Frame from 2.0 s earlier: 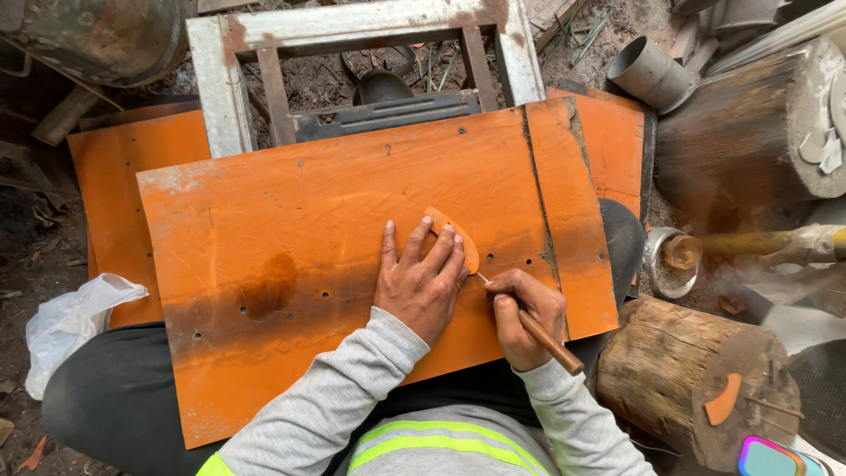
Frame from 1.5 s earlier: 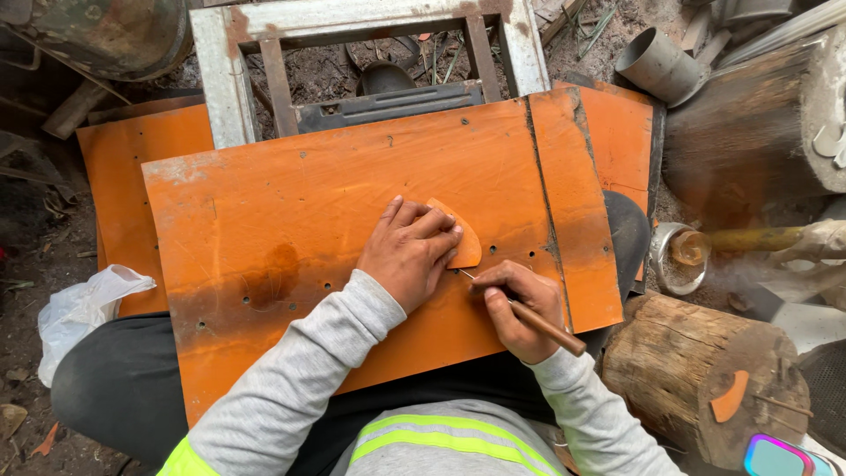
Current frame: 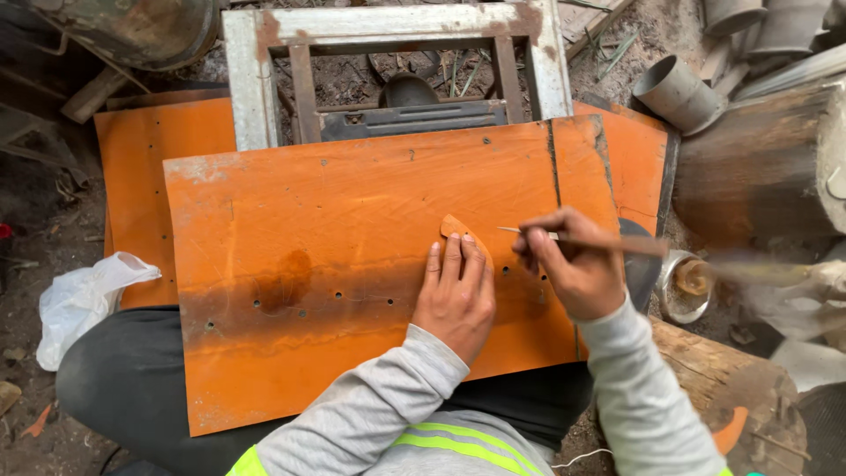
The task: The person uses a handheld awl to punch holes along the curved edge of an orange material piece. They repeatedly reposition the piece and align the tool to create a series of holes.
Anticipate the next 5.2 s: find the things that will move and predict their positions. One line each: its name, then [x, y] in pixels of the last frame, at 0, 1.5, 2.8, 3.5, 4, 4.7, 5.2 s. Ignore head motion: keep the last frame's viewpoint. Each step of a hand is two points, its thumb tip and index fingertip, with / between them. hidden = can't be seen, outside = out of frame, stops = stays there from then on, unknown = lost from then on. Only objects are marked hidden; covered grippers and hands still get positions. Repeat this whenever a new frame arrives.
wooden-handled awl: [584, 239] [463, 155] [530, 228] [487, 221] [475, 223] [527, 252] [576, 320]
small curved orange piece: [469, 243] [467, 233] [473, 247] [465, 238] [462, 239] [471, 246] [484, 254]
left hand: [479, 284]/[475, 245] [489, 278]/[480, 257] [484, 281]/[456, 214] [481, 288]/[451, 213] [480, 286]/[446, 214] [476, 287]/[448, 211] [474, 266]/[475, 245]
right hand: [536, 237]/[531, 233] [447, 187]/[451, 185] [494, 254]/[494, 255] [472, 256]/[474, 253] [467, 243]/[466, 238] [481, 245]/[470, 236] [536, 302]/[533, 295]

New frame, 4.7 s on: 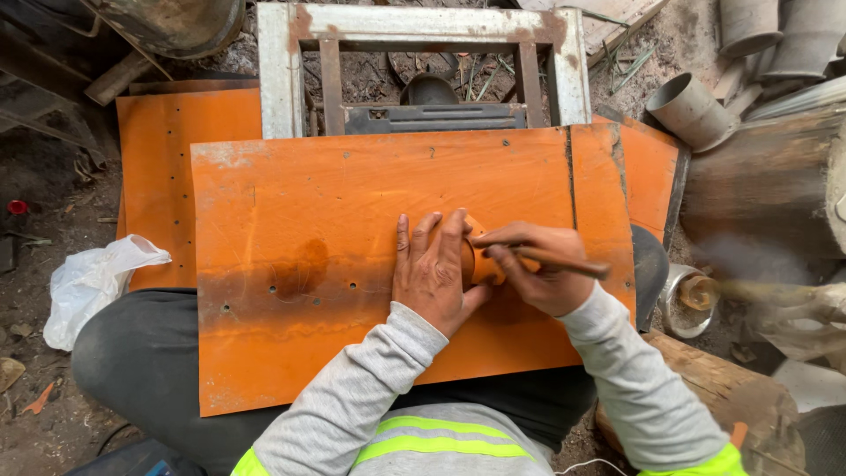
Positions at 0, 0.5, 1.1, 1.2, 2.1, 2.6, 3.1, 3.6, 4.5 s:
wooden-handled awl: [539, 257] [583, 326] [547, 339] [550, 338] [600, 310] [603, 312] [615, 314] [605, 312] [645, 275]
small curved orange piece: [481, 247] [494, 257] [496, 254] [495, 253] [496, 244] [452, 249] [398, 271] [391, 270] [553, 220]
left hand: [484, 288]/[460, 212] [482, 267]/[485, 246] [473, 267]/[485, 235] [470, 268]/[484, 237] [493, 292]/[478, 258] [470, 300]/[471, 272] [393, 304]/[380, 275] [361, 283]/[361, 274] [499, 205]/[508, 183]
right hand: [494, 247]/[482, 238] [545, 306]/[542, 300] [516, 314]/[516, 305] [520, 312]/[520, 305] [569, 289]/[563, 285] [575, 290]/[568, 286] [599, 281]/[589, 270] [585, 282]/[571, 276] [626, 244]/[634, 233]

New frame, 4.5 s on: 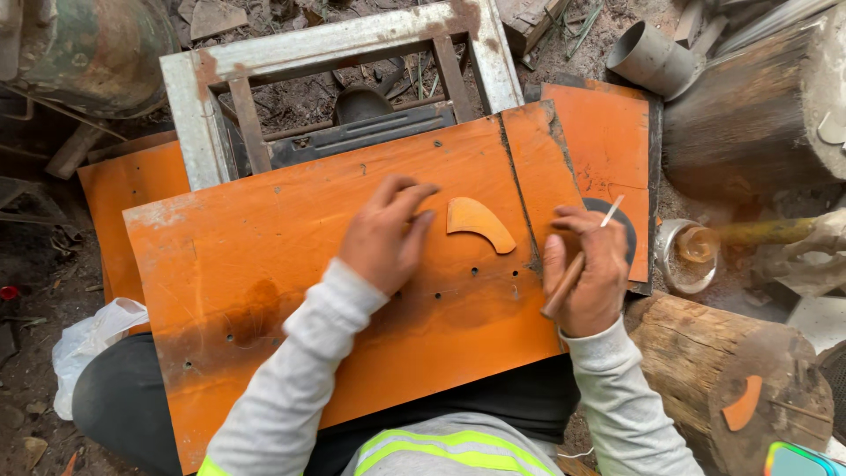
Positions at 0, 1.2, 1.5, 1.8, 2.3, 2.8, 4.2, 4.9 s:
wooden-handled awl: [579, 260] [500, 279] [504, 290] stops
small curved orange piece: [481, 222] [460, 229] [462, 238] stops
left hand: [425, 218]/[430, 193] [416, 241]/[423, 220] [424, 244]/[431, 225] [424, 243]/[431, 225] [398, 236]/[415, 223] [413, 256]/[429, 236] [401, 246]/[420, 228] [413, 257]/[428, 241]
right hand: [555, 233]/[561, 221] [479, 264]/[477, 247] [479, 282]/[477, 261] [474, 284]/[475, 268] stops

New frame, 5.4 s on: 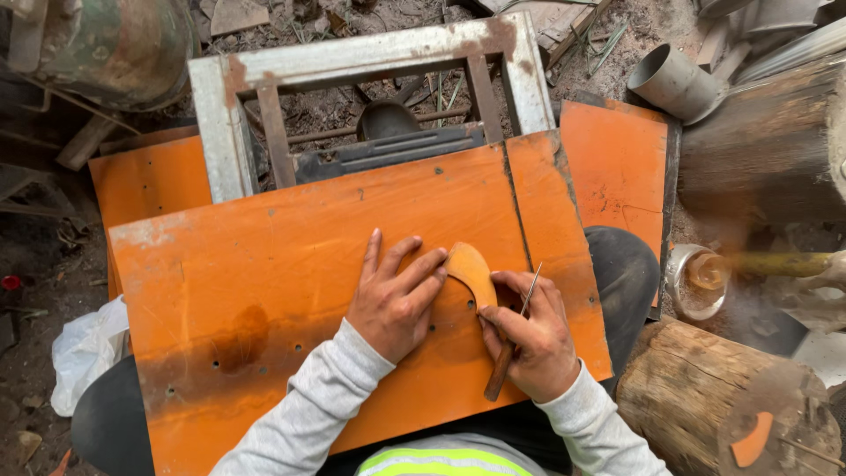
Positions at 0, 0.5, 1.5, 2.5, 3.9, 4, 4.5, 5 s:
wooden-handled awl: [514, 335] [521, 327] [521, 335] [517, 335] [515, 333] [516, 333] [591, 258] [535, 213]
left hand: [424, 294]/[440, 270] [428, 286]/[444, 263] [423, 293]/[443, 272] [431, 313]/[443, 278] [442, 323]/[461, 285] [460, 325]/[477, 285] [485, 320]/[479, 280] [486, 318]/[482, 278]
right hand: [485, 323]/[486, 308] [491, 319]/[489, 297] [488, 322]/[488, 303] [491, 326]/[484, 303] [490, 327]/[485, 304] [489, 328]/[484, 302] [545, 242]/[530, 238] [492, 226]/[484, 231]

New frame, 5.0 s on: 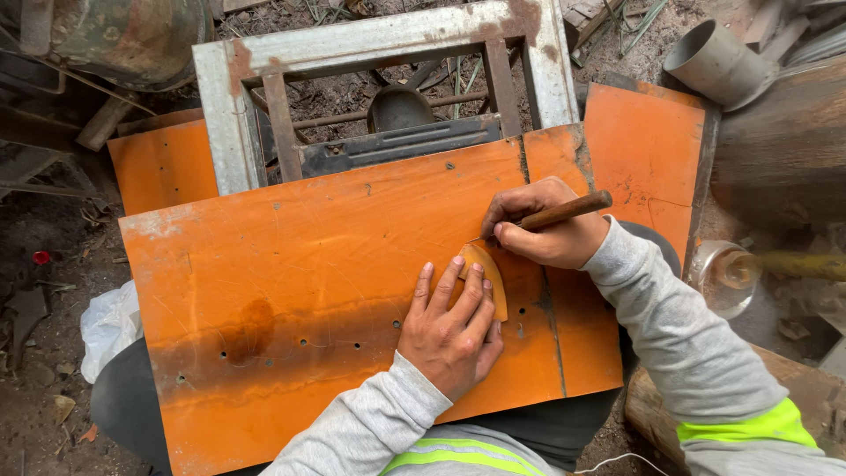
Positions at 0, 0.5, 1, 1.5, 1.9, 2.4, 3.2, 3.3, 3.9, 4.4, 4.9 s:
wooden-handled awl: [546, 218] [539, 235] [558, 273] [567, 347] [565, 371] [558, 385] [541, 382] [541, 381] [557, 375] [590, 354] [470, 209]
small curved orange piece: [488, 276] [488, 277] [490, 279] [488, 281] [485, 284] [484, 285] [487, 278] [487, 278] [486, 278] [483, 278] [467, 279]
left hand: [490, 325]/[487, 284] [485, 324]/[485, 285] [488, 327]/[487, 285] [485, 326]/[484, 289] [485, 326]/[482, 289] [483, 326]/[482, 290] [469, 319]/[497, 287] [469, 322]/[498, 288] [470, 324]/[493, 288] [478, 327]/[489, 287] [490, 324]/[485, 298]
right hand: [500, 230]/[491, 235] [499, 240]/[490, 245] [527, 260]/[510, 267] [539, 320]/[519, 323] [535, 341]/[516, 342] [531, 351]/[514, 350] [510, 346]/[496, 339] [512, 345]/[496, 338] [526, 342]/[511, 342] [549, 323]/[534, 326] [444, 232]/[449, 247]

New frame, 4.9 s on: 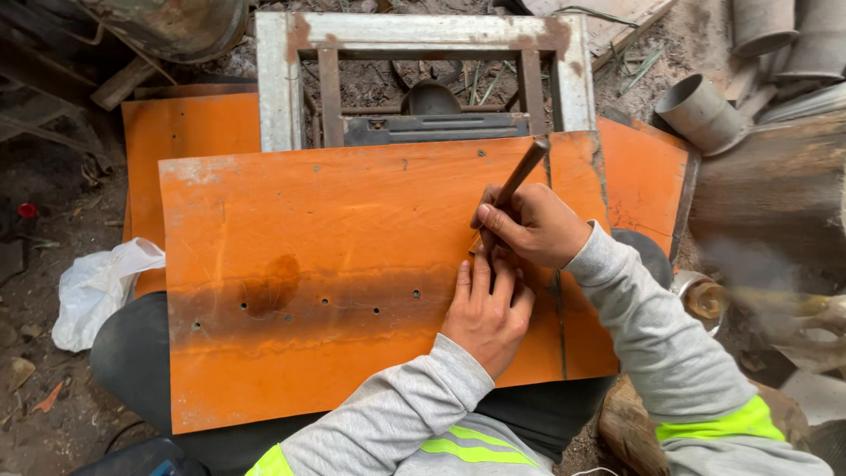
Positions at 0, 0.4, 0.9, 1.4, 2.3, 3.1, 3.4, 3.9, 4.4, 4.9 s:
wooden-handled awl: [509, 193] [503, 187] [505, 188] [692, 201] [562, 257] [519, 317] [515, 322] [551, 280] [542, 280] [543, 279]
left hand: [515, 304]/[512, 280] [516, 304]/[511, 283] [516, 304]/[511, 290] [508, 295]/[507, 254] [509, 302]/[487, 234] [498, 296]/[482, 235] [501, 289]/[481, 237] [510, 301]/[486, 238] stops
right hand: [482, 212]/[483, 229] [477, 219]/[481, 233] [477, 218]/[481, 226] [634, 207]/[612, 211] [524, 268]/[522, 265] [490, 301]/[487, 280] [492, 294]/[496, 285] [531, 251]/[528, 237] stops

